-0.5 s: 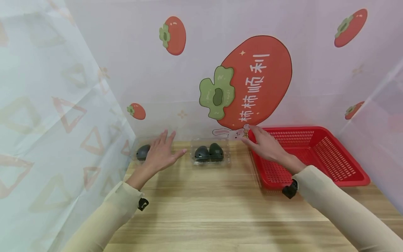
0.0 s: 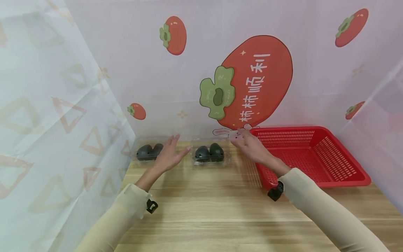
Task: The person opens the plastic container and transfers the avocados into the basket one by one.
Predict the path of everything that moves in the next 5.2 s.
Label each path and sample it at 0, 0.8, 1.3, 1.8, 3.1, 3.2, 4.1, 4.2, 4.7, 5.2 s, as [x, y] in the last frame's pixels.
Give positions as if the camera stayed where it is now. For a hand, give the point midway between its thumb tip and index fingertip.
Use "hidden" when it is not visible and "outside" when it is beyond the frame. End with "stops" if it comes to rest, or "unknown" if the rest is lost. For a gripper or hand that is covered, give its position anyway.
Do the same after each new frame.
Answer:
clear plastic clamshell container: [210, 153] [210, 153] [210, 153] [209, 153] [203, 158] [203, 160] [202, 167] stops
dark green avocado: [217, 152] [217, 152] [217, 152] [217, 152] [211, 158] [211, 159] [209, 166] [209, 166] [209, 162] [209, 162]
dark green avocado: [202, 154] [202, 154] [202, 154] [202, 154] [196, 160] [195, 162] [194, 167] stops
left hand: [184, 141] [183, 142] [187, 146] [190, 148] [186, 156] [185, 157] [184, 164] [184, 164] [189, 159] [208, 162]
right hand: [235, 134] [227, 139] [229, 144] [227, 147] [223, 153] [223, 154] [222, 161] [222, 161] [225, 162] [227, 168]

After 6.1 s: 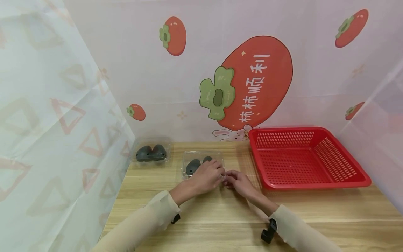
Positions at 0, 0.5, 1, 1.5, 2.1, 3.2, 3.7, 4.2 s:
left hand: [224, 178] [223, 179] [223, 179] [222, 178] [222, 179] [223, 177] [215, 166] [187, 159]

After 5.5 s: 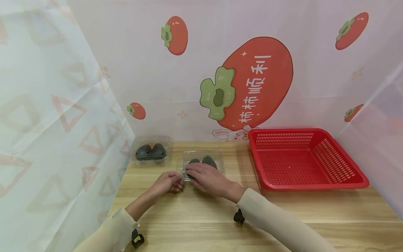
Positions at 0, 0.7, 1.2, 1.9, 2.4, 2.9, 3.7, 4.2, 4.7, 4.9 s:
left hand: [182, 180] [182, 182] [183, 182] [182, 182] [182, 182] [182, 182] [181, 187] [180, 190] [178, 182] [178, 175]
right hand: [188, 178] [183, 180] [183, 180] [182, 177] [182, 177] [185, 175] [198, 176] [201, 170] [203, 164] [205, 159]

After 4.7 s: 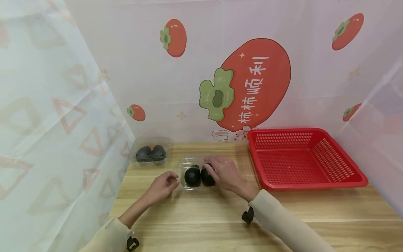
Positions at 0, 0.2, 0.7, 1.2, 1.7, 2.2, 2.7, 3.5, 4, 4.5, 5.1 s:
left hand: [178, 183] [178, 176] [182, 172] [187, 172] unknown
right hand: [203, 164] [205, 160] [210, 148] [215, 141] [217, 142] [217, 144] [218, 146] [219, 149] stops

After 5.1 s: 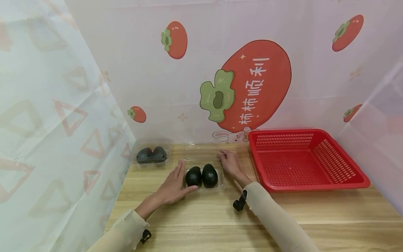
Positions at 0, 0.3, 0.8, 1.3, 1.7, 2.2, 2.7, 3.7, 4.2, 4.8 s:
right hand: [219, 153] [219, 153] [220, 151] [216, 151] [209, 157] [204, 169] [205, 175] [205, 179] [205, 179] [205, 182]

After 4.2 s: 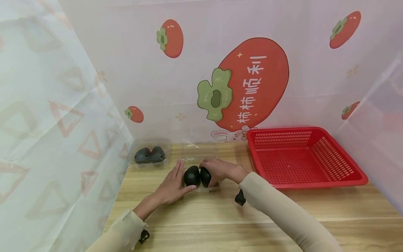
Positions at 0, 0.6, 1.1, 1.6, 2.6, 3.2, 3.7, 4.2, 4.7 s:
dark green avocado: [207, 176] [206, 177] [207, 178] [207, 177] [209, 170] [209, 167] [210, 164] [216, 156] [224, 149]
right hand: [204, 179] [203, 181] [204, 181] [204, 181] [205, 175] [203, 171] [204, 167] [209, 157] [217, 149]

